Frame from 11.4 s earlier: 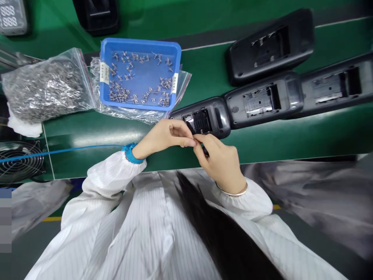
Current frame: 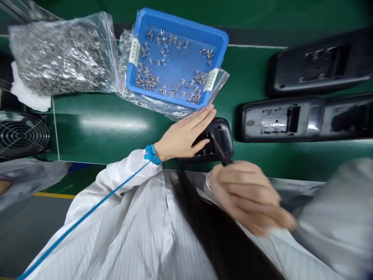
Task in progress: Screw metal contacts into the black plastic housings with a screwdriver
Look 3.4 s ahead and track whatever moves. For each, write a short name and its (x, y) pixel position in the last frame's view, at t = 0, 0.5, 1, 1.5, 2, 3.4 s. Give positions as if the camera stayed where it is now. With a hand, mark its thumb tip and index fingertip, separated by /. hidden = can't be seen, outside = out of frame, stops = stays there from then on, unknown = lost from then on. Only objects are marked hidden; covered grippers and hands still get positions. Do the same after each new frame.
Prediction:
black plastic housing: (205, 141) (190, 168) outside outside stops
black plastic housing: (281, 120) (281, 120) (281, 120) (281, 120) (258, 133) (227, 145)
black-handled screwdriver: hidden (218, 159) (238, 166) (234, 164) (240, 159) (221, 176)
left hand: (208, 140)/(218, 112) (175, 179)/(177, 175) outside (198, 47)/(190, 48) (221, 152)/(215, 140) (235, 140)/(229, 138)

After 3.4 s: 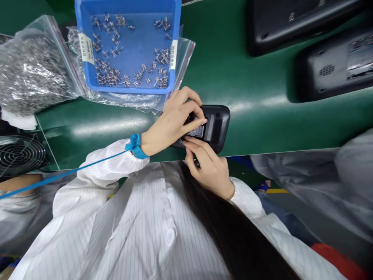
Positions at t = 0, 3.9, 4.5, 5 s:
black plastic housing: (201, 128) (186, 144) (120, 30) outside
black-handled screwdriver: (197, 163) (259, 111) (220, 134) (221, 126)
left hand: (206, 122)/(200, 121) (181, 171)/(190, 161) unknown
right hand: (188, 151)/(185, 144) (239, 110)/(239, 127) (188, 116)/(198, 126) (201, 108)/(203, 121)

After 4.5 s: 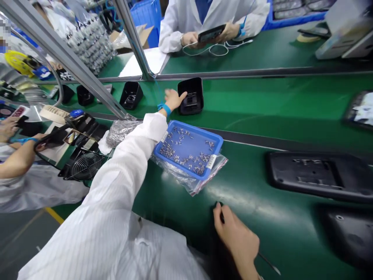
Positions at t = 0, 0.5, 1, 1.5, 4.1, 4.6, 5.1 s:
black plastic housing: (149, 159) (96, 95) stops
black plastic housing: (347, 237) (347, 237) (279, 247) (204, 226) (212, 217) (213, 219) (203, 229)
black-handled screwdriver: (248, 243) (250, 235) (260, 258) (220, 255) hidden hidden (277, 241)
right hand: (219, 205)/(225, 219) (232, 207)/(232, 218) (254, 237)/(251, 224) (206, 234)/(200, 230) unknown

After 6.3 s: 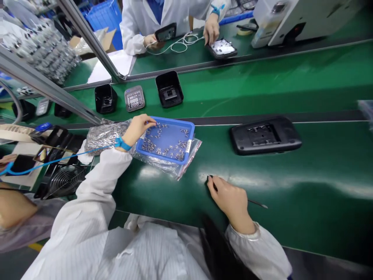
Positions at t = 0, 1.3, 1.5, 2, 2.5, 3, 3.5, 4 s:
black plastic housing: (265, 136) (226, 180) (198, 190) (195, 187) (195, 186) (201, 183) (203, 185) (204, 186)
black-handled screwdriver: (239, 195) (217, 200) (192, 218) (196, 222) (197, 218) (201, 216) stops
left hand: (160, 124)/(155, 123) (191, 195)/(194, 190) (195, 204)/(190, 199) (192, 199)/(193, 196) (194, 184)/(193, 184) (197, 179)/(197, 177) stops
right hand: (209, 178)/(215, 185) (221, 189)/(218, 190) (189, 209)/(185, 199) (190, 213)/(186, 201) (193, 208)/(186, 196) (193, 206)/(191, 193) (194, 207)/(191, 196) (194, 207)/(191, 197)

